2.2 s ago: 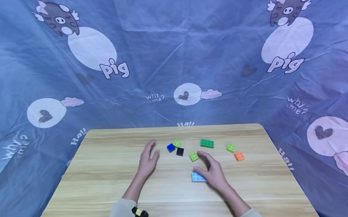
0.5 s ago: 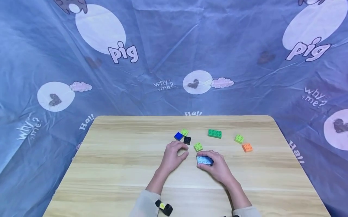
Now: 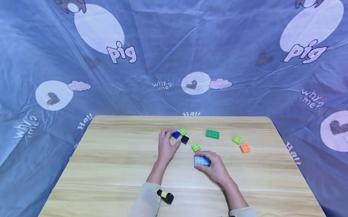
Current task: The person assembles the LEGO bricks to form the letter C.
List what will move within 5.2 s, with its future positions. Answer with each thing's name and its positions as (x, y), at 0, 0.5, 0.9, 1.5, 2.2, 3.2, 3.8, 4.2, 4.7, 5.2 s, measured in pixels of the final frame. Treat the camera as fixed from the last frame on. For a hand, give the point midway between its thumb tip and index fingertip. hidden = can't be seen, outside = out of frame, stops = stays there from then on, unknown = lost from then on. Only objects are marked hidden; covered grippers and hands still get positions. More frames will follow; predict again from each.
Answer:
dark blue square LEGO brick: (176, 134) (176, 138) (184, 149) (191, 160) (191, 159) (193, 162) stops
orange square LEGO brick: (245, 148) (245, 148) (245, 148) (245, 148) (245, 148) (245, 148) (245, 148) (245, 148) (245, 148) (217, 158)
left hand: (183, 138) (183, 137) (190, 150) (198, 162) (198, 161) (200, 165) stops
right hand: (199, 162) (198, 161) (198, 161) (199, 162) (198, 161) (197, 164) (219, 154) (258, 148) (251, 149) (221, 160)

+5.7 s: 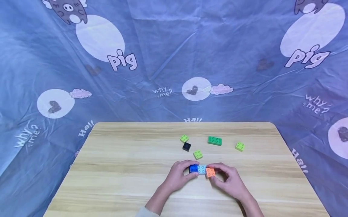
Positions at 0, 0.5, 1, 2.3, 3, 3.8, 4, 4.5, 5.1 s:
left hand: (203, 171) (203, 171) (203, 171) (203, 171) (203, 171) (204, 171) (204, 172) (196, 156) (194, 143)

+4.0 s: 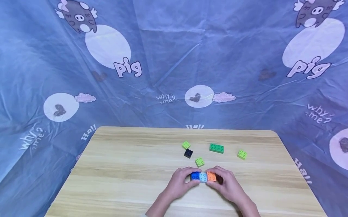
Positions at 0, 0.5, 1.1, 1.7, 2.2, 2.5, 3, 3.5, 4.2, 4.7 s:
lime green square LEGO brick: (185, 145) (185, 145) (181, 146) (177, 147) (181, 162) (190, 170) (195, 175) stops
left hand: (205, 179) (198, 163) (195, 149) (183, 147) (187, 163) (196, 172) (202, 177) stops

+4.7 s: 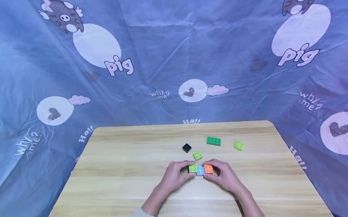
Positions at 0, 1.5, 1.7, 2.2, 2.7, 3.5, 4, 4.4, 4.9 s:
black square LEGO brick: (186, 148) (186, 148) (186, 148) (188, 147) (189, 159) (194, 167) stops
left hand: (200, 171) (191, 147) (192, 148) (193, 149) (195, 160) (201, 168) stops

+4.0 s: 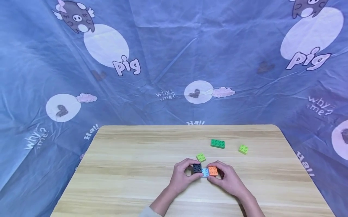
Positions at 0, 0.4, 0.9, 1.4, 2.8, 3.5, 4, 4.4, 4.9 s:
black square LEGO brick: (197, 168) (198, 168) (198, 168) (198, 168) (198, 169) (200, 175) stops
lime green square LEGO brick: (201, 157) (201, 157) (201, 157) (201, 157) (201, 157) (201, 157) (192, 158) (181, 159) (190, 170)
left hand: (205, 170) (206, 171) (206, 171) (207, 171) (200, 159) (212, 157) (198, 161) (187, 162) (196, 171)

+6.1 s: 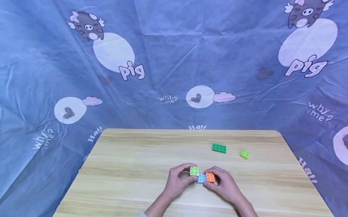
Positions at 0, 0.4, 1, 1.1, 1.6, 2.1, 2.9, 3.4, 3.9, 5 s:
dark green long LEGO brick: (219, 148) (219, 148) (219, 148) (219, 148) (219, 148) (219, 148) (219, 148) (216, 149) (214, 154) (200, 167)
right hand: (207, 180) (207, 181) (207, 180) (207, 180) (207, 180) (208, 180) (224, 151) (224, 153) (222, 157) (207, 170)

